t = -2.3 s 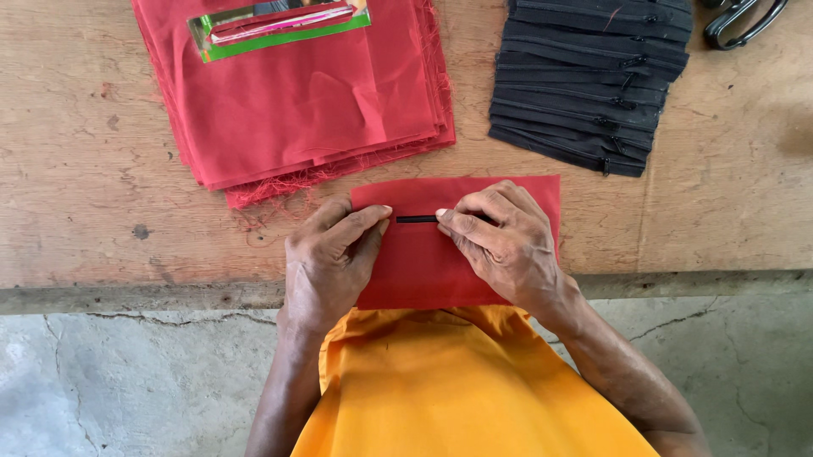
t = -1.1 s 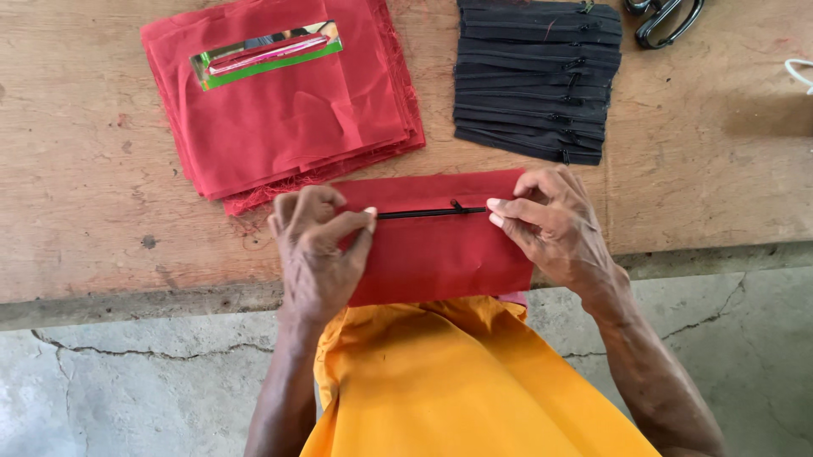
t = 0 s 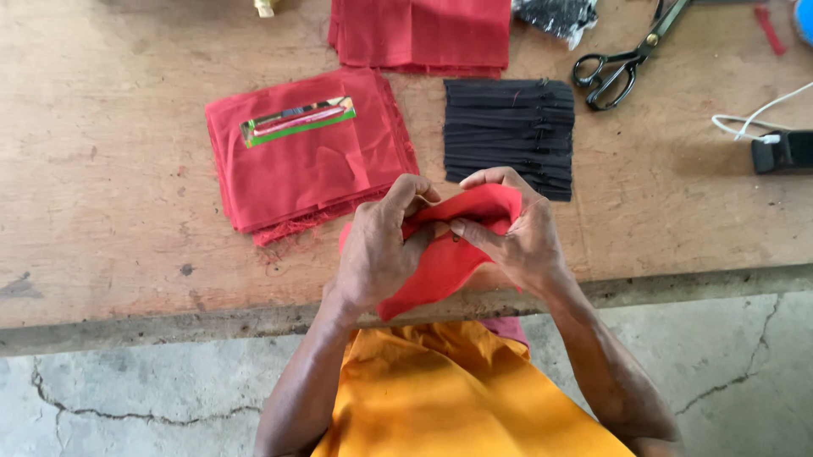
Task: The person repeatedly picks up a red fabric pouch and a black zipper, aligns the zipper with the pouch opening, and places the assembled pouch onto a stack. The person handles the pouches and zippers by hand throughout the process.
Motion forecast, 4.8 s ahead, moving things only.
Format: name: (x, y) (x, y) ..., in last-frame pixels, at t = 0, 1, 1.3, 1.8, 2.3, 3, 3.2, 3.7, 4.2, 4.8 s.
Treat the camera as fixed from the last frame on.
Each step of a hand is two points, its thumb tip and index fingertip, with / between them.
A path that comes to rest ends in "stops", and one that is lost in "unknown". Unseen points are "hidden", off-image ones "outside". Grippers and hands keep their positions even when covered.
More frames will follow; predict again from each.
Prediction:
red fabric pouch with black zipper: (438, 244) (459, 264) (470, 301) (519, 283) (451, 141) outside stops
black zipper: (514, 185) (514, 185) (514, 185) (514, 185) (514, 185) (514, 185) (514, 185) (514, 185) (501, 176) (498, 210)
left hand: (444, 226)/(431, 197) (453, 254)/(454, 194) (455, 272)/(472, 227) (427, 272)/(420, 261) (381, 139)/(343, 66) (467, 27)/outside (485, 73)/(490, 15) (491, 122)/(492, 72) (502, 169)/(503, 143) (504, 164)/(502, 144)
right hand: (453, 226)/(465, 190) (459, 248)/(463, 209) (483, 271)/(474, 258) (550, 250)/(555, 246) (505, 116)/(510, 101) outside (495, 41)/(507, 14) (557, 104)/(550, 98) (513, 186)/(517, 171) (524, 218)/(532, 210)

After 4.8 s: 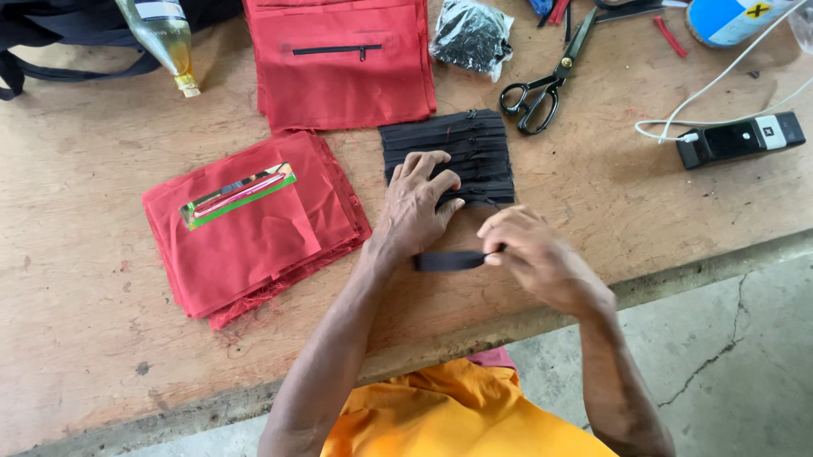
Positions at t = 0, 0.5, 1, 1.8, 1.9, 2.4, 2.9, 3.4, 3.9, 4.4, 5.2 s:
black zipper: (460, 259) (439, 204) (443, 192) (431, 213) (430, 227) (412, 284) (404, 284) (401, 287) (406, 287) (401, 286) (406, 302)
left hand: (460, 205)/(454, 188) (461, 216)/(456, 185) (432, 221)/(415, 200) (422, 227)/(415, 219) (416, 244)/(410, 240) (396, 296)/(390, 295) (392, 301)/(380, 285) (399, 293)/(394, 283) (376, 296)/(373, 287) (358, 303)/(353, 294) (296, 205)/(277, 175)
right hand: (488, 260)/(494, 251) (464, 222)/(473, 206) (467, 200)/(452, 189) (455, 223)/(443, 206) (455, 228)/(446, 212) (425, 282)/(432, 262) (439, 272)/(438, 261) (437, 277)/(441, 270) (441, 275)/(445, 270) (445, 270)/(445, 265) (325, 181)/(305, 157)

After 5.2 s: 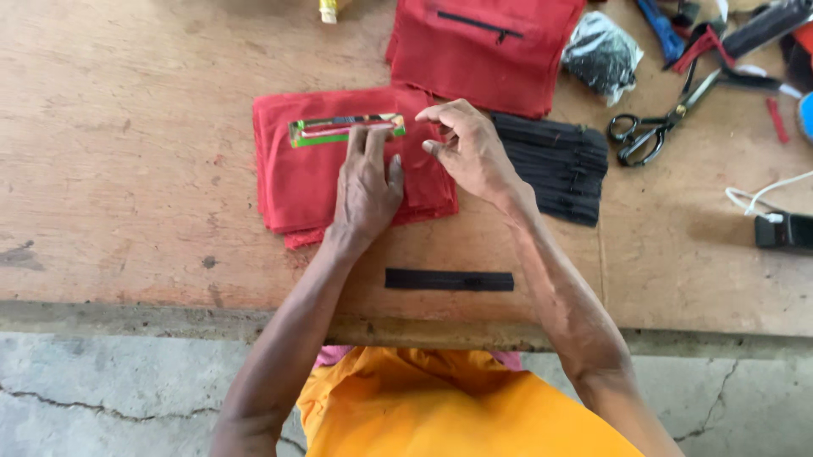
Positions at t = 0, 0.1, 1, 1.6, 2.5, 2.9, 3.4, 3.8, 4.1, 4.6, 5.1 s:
red fabric pouch panel with slit: (352, 157) (352, 157) (337, 160) (327, 163) (407, 174) (452, 194) (480, 204) (518, 237) (494, 301) (460, 306) (456, 309)
left hand: (394, 158)/(392, 123) (390, 164)/(386, 128) (390, 166)/(372, 124) (411, 172)/(361, 140) (336, 176)/(332, 164) (390, 184)/(382, 168) (409, 189)/(408, 174) (433, 229)/(429, 206) (418, 270)/(414, 253) (394, 280)/(391, 274) (371, 284)/(382, 280)
right hand: (425, 146)/(418, 116) (413, 143)/(405, 104) (402, 153)/(389, 104) (371, 123)/(379, 128) (524, 110)/(476, 103) (521, 174)/(523, 149) (542, 183)/(544, 164) (608, 228)/(619, 215) (578, 277)/(582, 272) (518, 287)/(522, 274) (517, 286)/(524, 276)

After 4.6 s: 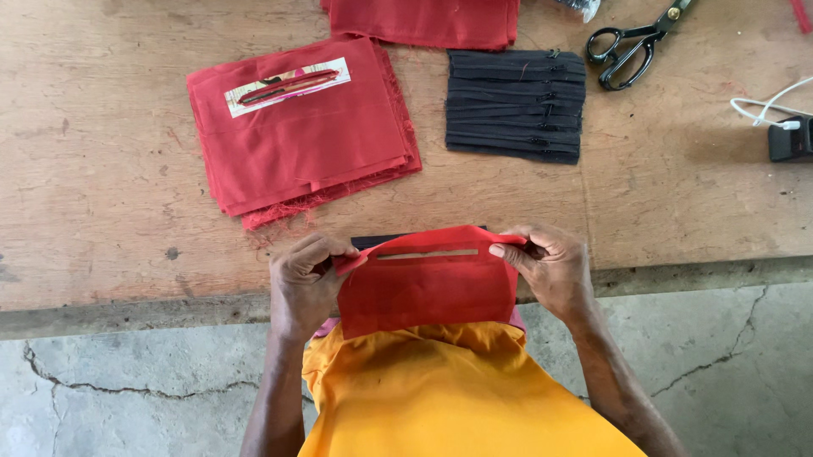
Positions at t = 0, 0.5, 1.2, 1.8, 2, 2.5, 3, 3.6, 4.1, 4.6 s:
left hand: (358, 257)/(351, 252) (336, 262)/(344, 259) (337, 262)/(342, 255) (345, 264)/(344, 257) (339, 269)/(341, 259) (362, 262)/(347, 253) (364, 263)/(352, 255) (363, 254)/(346, 252) stops
right hand: (496, 251)/(500, 237) (493, 251)/(499, 241) (491, 253)/(498, 242) (489, 254)/(492, 243) (489, 254)/(493, 243) (489, 256)/(495, 246) (489, 254)/(497, 246) (492, 245)/(503, 236) (488, 244)/(503, 239) (488, 243)/(516, 248)

